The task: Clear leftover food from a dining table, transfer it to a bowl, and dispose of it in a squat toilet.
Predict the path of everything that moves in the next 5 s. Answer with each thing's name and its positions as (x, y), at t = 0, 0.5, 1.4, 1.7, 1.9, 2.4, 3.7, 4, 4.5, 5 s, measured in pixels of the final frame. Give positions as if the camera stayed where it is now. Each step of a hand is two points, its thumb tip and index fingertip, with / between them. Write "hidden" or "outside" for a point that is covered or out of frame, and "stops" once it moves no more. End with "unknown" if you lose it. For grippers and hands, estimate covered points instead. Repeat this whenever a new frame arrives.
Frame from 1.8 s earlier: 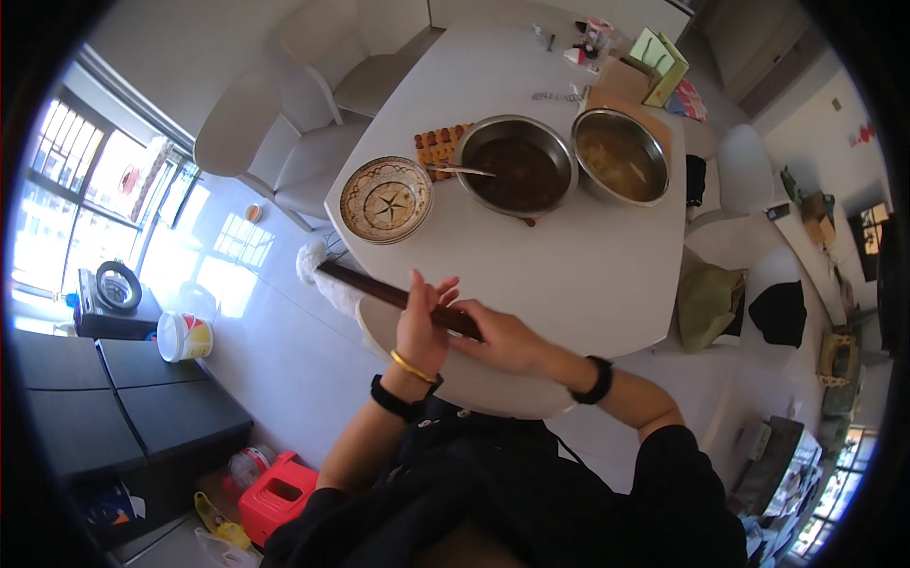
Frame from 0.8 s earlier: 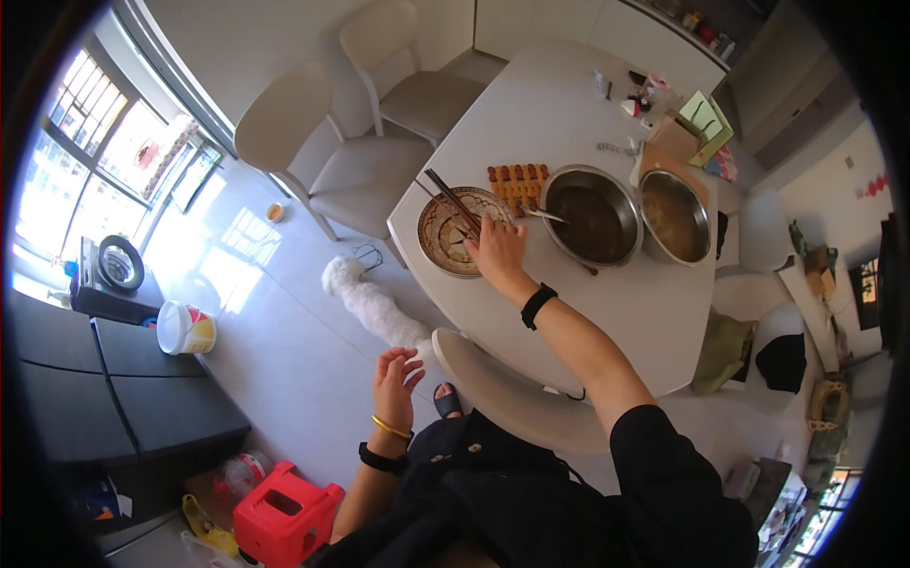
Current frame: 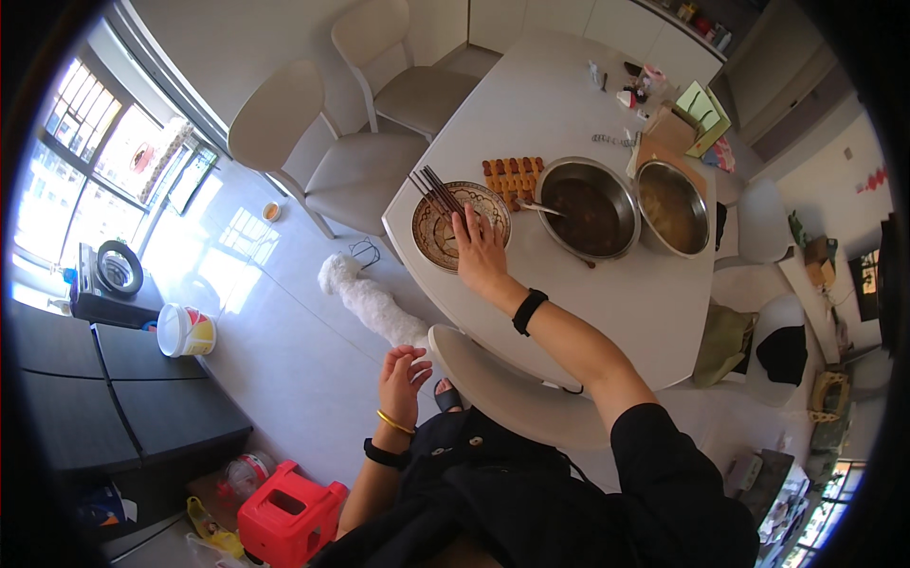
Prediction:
stainless steel bowl: (671, 209) (671, 209) (671, 209) (670, 207) (675, 217) (714, 304) (276, 533) (199, 475) (141, 346) (136, 223)
left hand: (410, 355)/(411, 350) (411, 357)/(414, 352) (487, 359)/(482, 345) (481, 355)/(476, 344) (477, 357)/(474, 347) (473, 363)/(476, 334) (274, 560)/(276, 552) (241, 525)/(243, 519) (153, 420)/(153, 416) (114, 274)/(119, 270)
right hand: (461, 245)/(463, 212) (464, 246)/(473, 209) (683, 255)/(669, 256) (663, 244)/(656, 244) (672, 257)/(665, 257) (711, 349)/(705, 348) (340, 534)/(340, 534) (251, 483)/(254, 485) (172, 356)/(173, 361) (156, 234)/(156, 237)

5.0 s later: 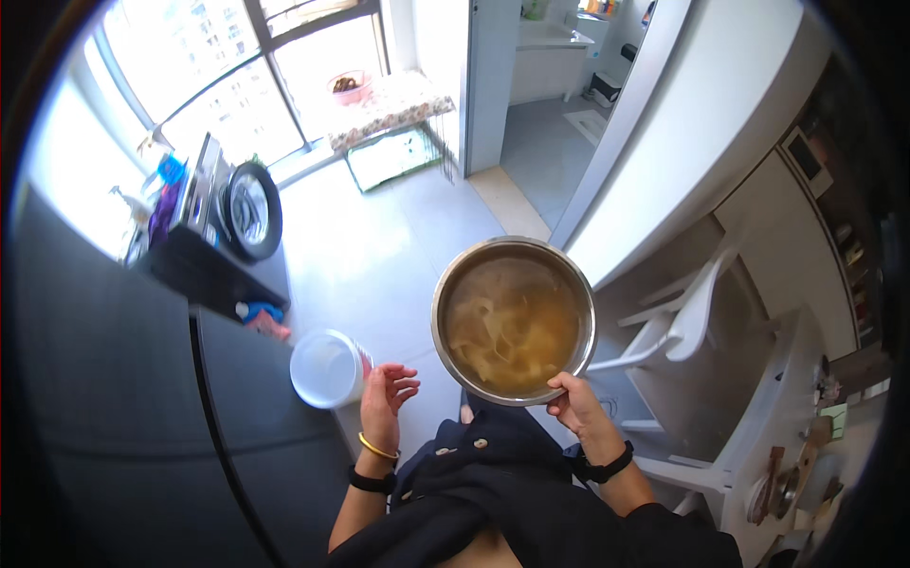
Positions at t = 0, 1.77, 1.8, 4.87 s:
stainless steel bowl: (513, 321) (613, 83) (615, 83) (609, 128)
left hand: (380, 370)/(402, 370) (581, 21)/(583, 21) (583, 20)/(584, 20) unknown
right hand: (555, 378)/(550, 380) (610, 103)/(609, 105) (612, 102)/(611, 104) (615, 137)/(619, 145)

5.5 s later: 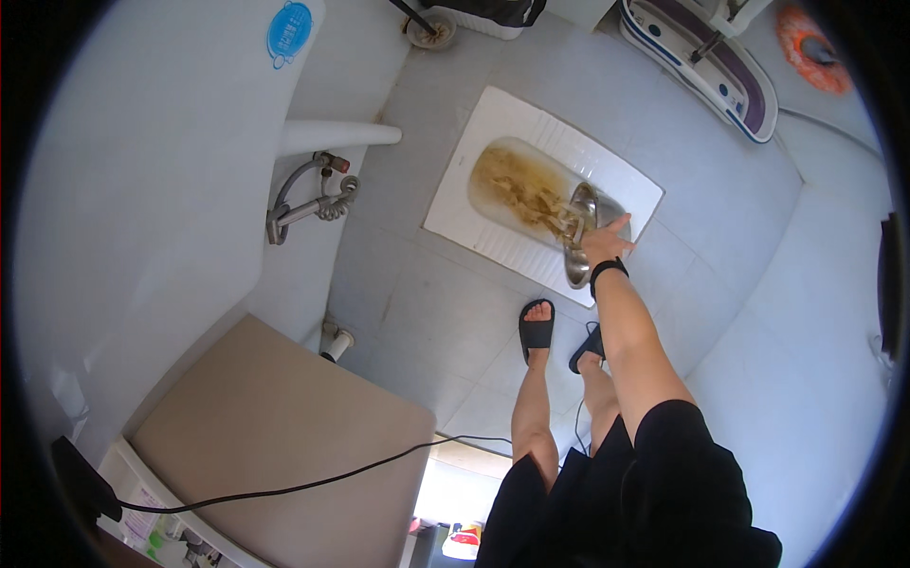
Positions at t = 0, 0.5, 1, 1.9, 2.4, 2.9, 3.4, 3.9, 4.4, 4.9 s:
stainless steel bowl: (591, 234) (617, 234) (649, 260) (709, 450) outside outside outside outside outside outside
right hand: (597, 238)/(632, 212) (632, 235)/(669, 213) (676, 299)/(683, 290) (760, 460)/(756, 452) outside outside outside outside outside outside

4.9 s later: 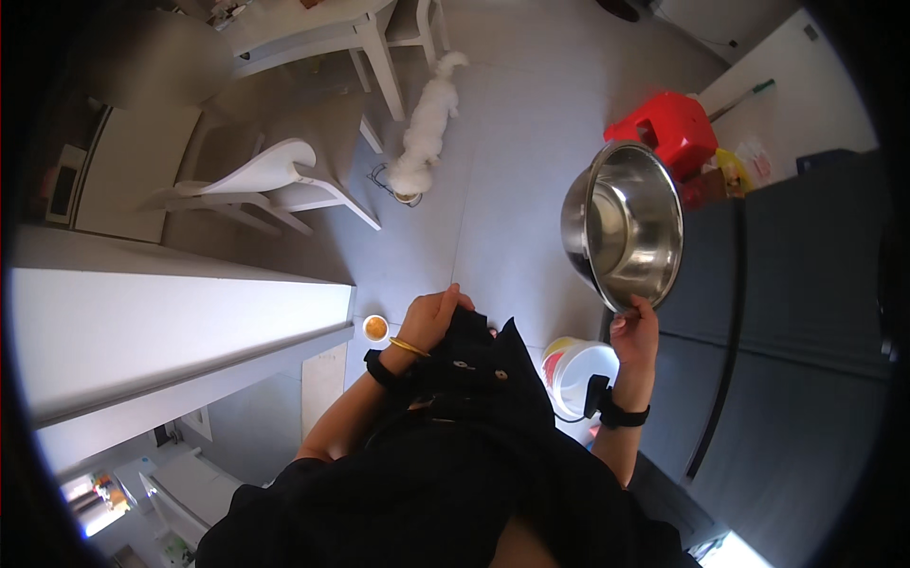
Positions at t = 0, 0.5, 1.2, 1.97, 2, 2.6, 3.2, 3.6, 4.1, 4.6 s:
stainless steel bowl: (628, 227) (610, 93) outside (395, 35) (395, 35) (414, 22) (411, 22) (414, 6) outside outside
left hand: (456, 283)/(466, 307) (513, 93)/(524, 105) (473, 19)/(474, 29) (419, 41)/(416, 50) (421, 41)/(416, 50) (449, 13)/(442, 23) (446, 14)/(441, 23) outside/(447, 7) outside outside
right hand: (635, 295)/(637, 301) (648, 133)/(641, 134) outside/(518, 5) outside outside outside outside outside outside outside

